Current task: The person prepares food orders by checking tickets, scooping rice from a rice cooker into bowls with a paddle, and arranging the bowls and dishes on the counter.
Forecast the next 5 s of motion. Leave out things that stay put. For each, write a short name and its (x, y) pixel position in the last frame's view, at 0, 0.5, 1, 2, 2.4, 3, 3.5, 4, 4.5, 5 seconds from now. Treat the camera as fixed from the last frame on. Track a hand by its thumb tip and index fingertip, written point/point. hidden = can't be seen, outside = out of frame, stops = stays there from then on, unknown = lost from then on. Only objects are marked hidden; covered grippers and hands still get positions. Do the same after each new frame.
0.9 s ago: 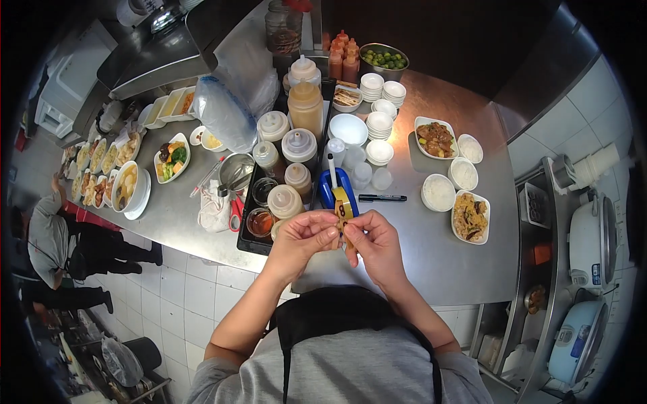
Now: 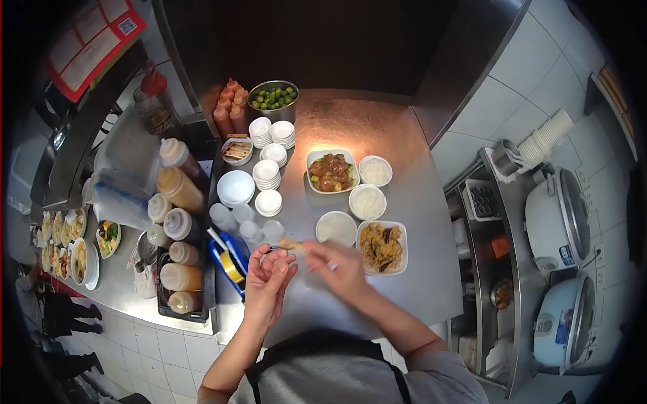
small wooden clothespin: (291, 244) (351, 155) (316, 180) hidden hidden hidden hidden hidden hidden hidden
left hand: (279, 267)/(268, 251) (250, 293)/(245, 288) (217, 327)/(214, 316) (46, 306)/(51, 305) unknown
right hand: (312, 256)/(309, 238) (354, 148)/(358, 148) (360, 198)/(343, 192) (142, 292)/(141, 278) (138, 288)/(139, 276) (127, 287)/(132, 277) (140, 284)/(145, 275) (128, 286)/(133, 276) (134, 286)/(139, 272) (92, 280)/(97, 277)

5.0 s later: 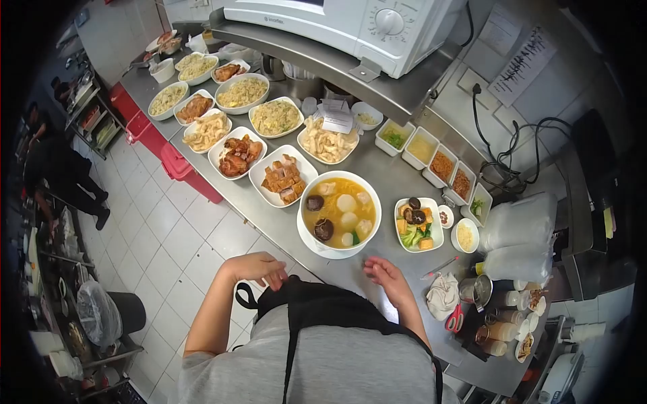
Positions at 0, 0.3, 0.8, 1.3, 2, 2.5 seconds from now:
left hand: (285, 261)/(287, 276) (289, 210)/(301, 211) (303, 195)/(322, 199) (305, 196)/(323, 202) (305, 200)/(322, 205) (300, 208)/(303, 204)
right hand: (376, 266)/(371, 260) (389, 216)/(371, 213) (383, 214)/(368, 213) (384, 221)/(374, 216) (380, 227)/(378, 218) (380, 238)/(379, 230)

